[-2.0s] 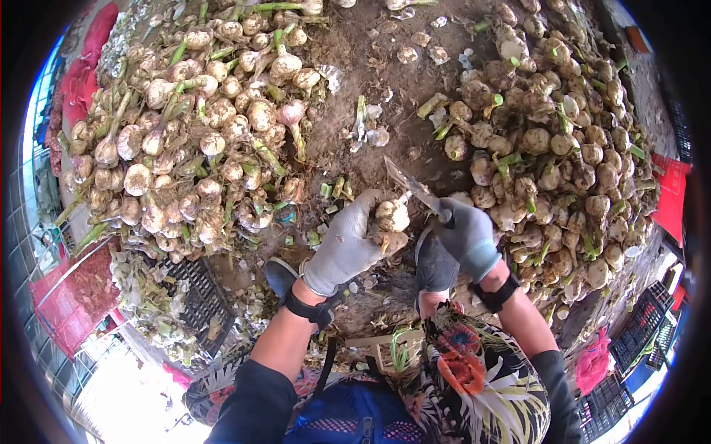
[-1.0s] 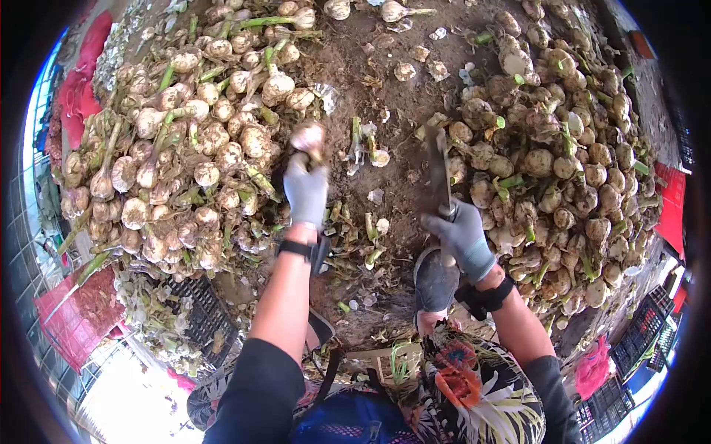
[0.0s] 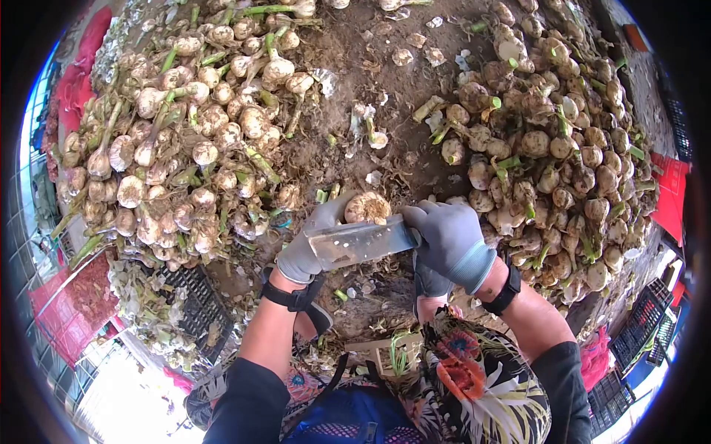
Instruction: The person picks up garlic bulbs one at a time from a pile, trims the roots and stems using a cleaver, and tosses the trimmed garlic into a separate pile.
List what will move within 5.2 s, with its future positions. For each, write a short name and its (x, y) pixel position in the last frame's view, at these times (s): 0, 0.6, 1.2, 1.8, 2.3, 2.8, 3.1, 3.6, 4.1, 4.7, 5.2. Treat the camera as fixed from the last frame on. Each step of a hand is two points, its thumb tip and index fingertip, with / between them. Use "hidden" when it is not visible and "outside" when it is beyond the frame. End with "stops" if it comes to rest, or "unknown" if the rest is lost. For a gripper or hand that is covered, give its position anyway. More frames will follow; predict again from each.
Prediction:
steel cleaver: (364, 241) (368, 237) (396, 187) (383, 220) (400, 197) (422, 185) (433, 179) (405, 193) (351, 241) (413, 187) (429, 171)
pinkish garlic bulb: (368, 210) (374, 215) (376, 224) (372, 228) (367, 222) (618, 217) hidden hidden hidden hidden hidden
brownish garlic bulb: (288, 196) (288, 196) (288, 196) (288, 196) (288, 196) (288, 196) (300, 203) (373, 216) (370, 213) (368, 244) (547, 247)
left hand: (374, 246)/(366, 189) (364, 249)/(364, 207) (389, 249)/(376, 202) (384, 253)/(365, 199) (376, 253)/(388, 237) (447, 221)/(454, 161) (308, 210)/(292, 187) (388, 237)/(374, 204) (376, 250)/(355, 202) (380, 258)/(378, 231) (438, 222)/(447, 168)
right hand: (416, 233)/(412, 222) (420, 233)/(416, 223) (438, 216)/(440, 205) (430, 233)/(425, 220) (411, 233)/(410, 213) (429, 227)/(426, 219) (418, 227)/(418, 215) (400, 227)/(399, 205) (406, 249)/(403, 237) (414, 228)/(414, 215) (416, 232)/(417, 225)

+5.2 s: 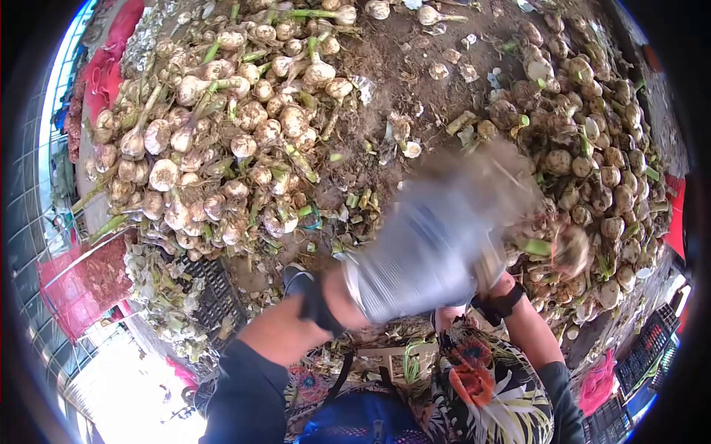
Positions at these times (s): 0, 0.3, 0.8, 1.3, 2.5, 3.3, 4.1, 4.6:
steel cleaver: (459, 183) (468, 175) (473, 176) (472, 173) (438, 193) hidden (449, 167) (397, 233)
large garlic bulb: hidden hidden hidden hidden (420, 245) (639, 203) hidden hidden
pinkish garlic bulb with stem: hidden hidden (339, 129) (339, 129) (339, 129) (339, 129) (410, 203) (406, 208)
left hand: (473, 226)/(486, 176) (309, 134)/(299, 101) (329, 190)/(325, 155) (316, 205)/(312, 177) (439, 277)/(418, 217) (477, 171)/(461, 127) (429, 229)/(414, 191) (395, 249)/(395, 213)
right hand: (442, 240)/(444, 234) (453, 223)/(451, 218) (457, 230)/(454, 223) (454, 224)/(452, 216) (452, 233)/(457, 219) (451, 231)/(452, 226) (434, 218)/(435, 193) (445, 237)/(440, 215)

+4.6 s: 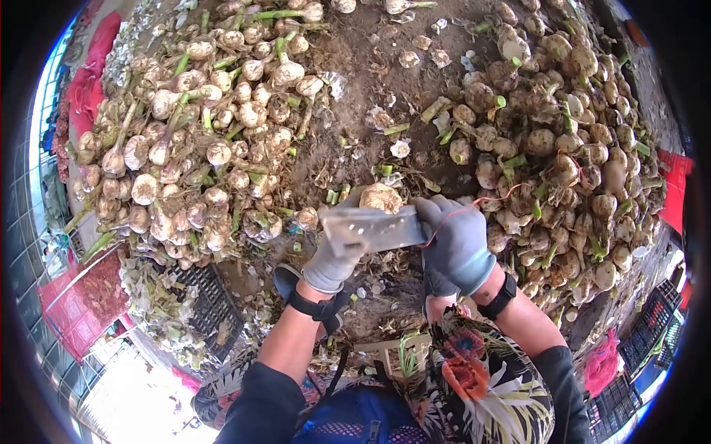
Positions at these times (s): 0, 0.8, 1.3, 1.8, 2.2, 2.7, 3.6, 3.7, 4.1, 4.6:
steel cleaver: (373, 228) (398, 197) (451, 173) (403, 174) (365, 234) (418, 189) (403, 223) (414, 227) (443, 149) (396, 189)
pinkish garlic bulb with stem: (380, 201) (372, 229) hidden hidden hidden hidden hidden hidden hidden hidden
brownish garlic bulb: (308, 219) (308, 219) (310, 216) (373, 219) (373, 212) (389, 242) (345, 232) (361, 221) hidden hidden
left hand: (371, 243)/(371, 207) (382, 257)/(395, 251) (321, 234)/(309, 191) (386, 236)/(373, 201) (385, 242)/(361, 203) (401, 256)/(395, 223) (308, 180)/(336, 213) (343, 177)/(383, 193) (416, 126)/(405, 99) (340, 176)/(321, 159)
right hand: (424, 228)/(417, 205) (432, 231)/(428, 216) (436, 218)/(436, 213) (395, 226)/(396, 213) (414, 240)/(411, 230) (419, 229)/(421, 216) (410, 250)/(412, 247) (413, 253)/(416, 252) (424, 194)/(427, 183) (394, 236)/(399, 233)

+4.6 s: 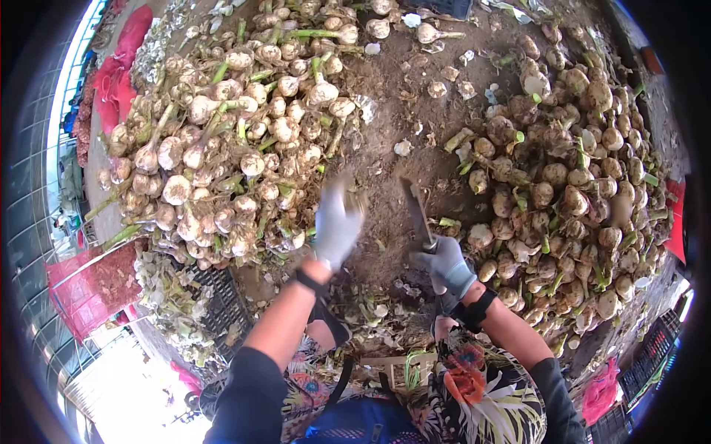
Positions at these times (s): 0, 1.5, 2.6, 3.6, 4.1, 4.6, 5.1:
steel cleaver: (417, 213) (396, 238) (460, 199) (386, 231) (402, 208) (466, 196) (480, 163)
garlic bulb with dry stem: (341, 107) (406, 218) hidden hidden hidden hidden hidden
large garlic bulb with green stem: (322, 94) (322, 94) hidden (405, 203) (399, 226) hidden hidden
left hand: (366, 197)/(349, 179) (403, 250)/(399, 219) (400, 113)/(373, 78) (391, 241)/(388, 202) (397, 249)/(416, 244) (315, 131)/(291, 106) (426, 219)/(413, 175)
right hand: (412, 257)/(416, 255) (441, 245)/(438, 235) (450, 241)/(452, 237) (440, 234)/(438, 223) (435, 241)/(434, 222) (456, 239)/(457, 235) (444, 204)/(439, 201)

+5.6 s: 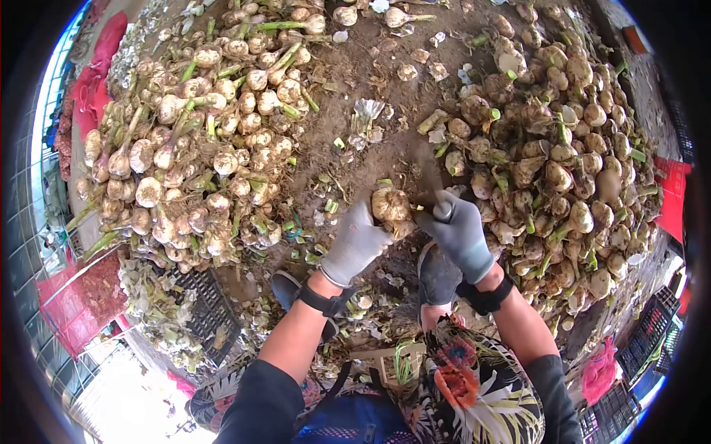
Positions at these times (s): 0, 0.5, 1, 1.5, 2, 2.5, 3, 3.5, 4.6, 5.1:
steel cleaver: (429, 175) (382, 228) (416, 199) (428, 196) (426, 193) (429, 160) (371, 234) (411, 201) (446, 146) (385, 223)
garlic bulb: (390, 205) (387, 204) (395, 260) (465, 234) hidden hidden hidden hidden hidden hidden
garlic bulb: hidden hidden hidden hidden hidden (373, 216) (376, 217) (382, 251) hidden hidden
garlic bulb with green stem: hidden hidden hidden hidden hidden (355, 159) (355, 159) (355, 159) (393, 200) (389, 213)
left hand: (404, 231)/(392, 187) (400, 244)/(385, 193) (415, 291)/(404, 238) (456, 277)/(482, 267) (259, 186)/(253, 158) (383, 234)/(377, 195) (384, 245)/(380, 215) (389, 261)/(390, 247) (402, 224)/(404, 191) (390, 241)/(385, 205)
right hand: (416, 217)/(416, 204) (429, 231)/(422, 212) (437, 229)/(438, 218) (429, 240)/(430, 236) (419, 233)/(421, 227) (394, 214)/(389, 207) (416, 243)/(413, 224) (420, 239)/(421, 224) (415, 201)/(410, 189) (431, 236)/(428, 223)

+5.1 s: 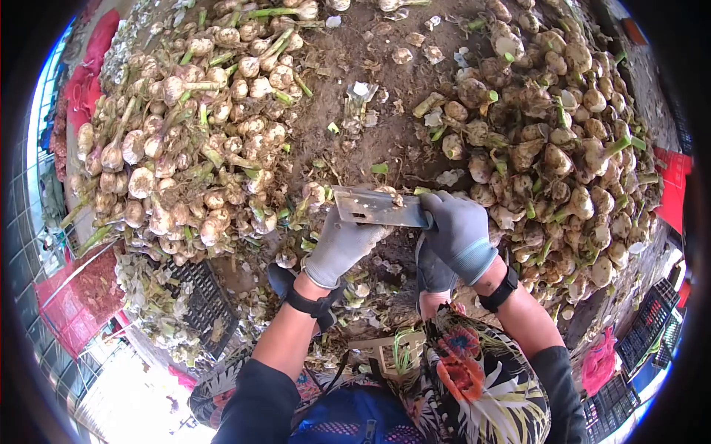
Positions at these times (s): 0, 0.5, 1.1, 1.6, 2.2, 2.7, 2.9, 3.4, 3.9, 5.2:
steel cleaver: (381, 208) (395, 195) (432, 176) (340, 232) (357, 224) (378, 212) (405, 210) (398, 199) (396, 169) (360, 232)
garlic bulb with green stem: (386, 198) (378, 217) hidden hidden hidden hidden hidden hidden hidden hidden
pinkish garlic bulb: (313, 194) (313, 194) (310, 198) (351, 208) (352, 223) (350, 238) (507, 266) hidden hidden hidden
small garlic bulb: (286, 258) (286, 258) (286, 258) (286, 258) (286, 258) (286, 258) (286, 258) (293, 245) (358, 230) (342, 280)
left hand: (387, 226)/(380, 189) (387, 248)/(393, 242) (328, 207)/(306, 187) (349, 233)/(349, 214) (360, 252)/(351, 214) (367, 260)/(368, 259) (488, 311)/(509, 289) (290, 248)/(288, 236) (366, 245)/(362, 220) (345, 291)/(347, 259)
right hand: (429, 220)/(425, 207) (415, 227)/(413, 210) (421, 220)/(423, 213) (391, 235)/(389, 224) (404, 231)/(403, 218) (410, 238)/(413, 223) (411, 250)/(413, 241) (398, 241)/(399, 236) (375, 227)/(372, 213) (394, 261)/(395, 249)

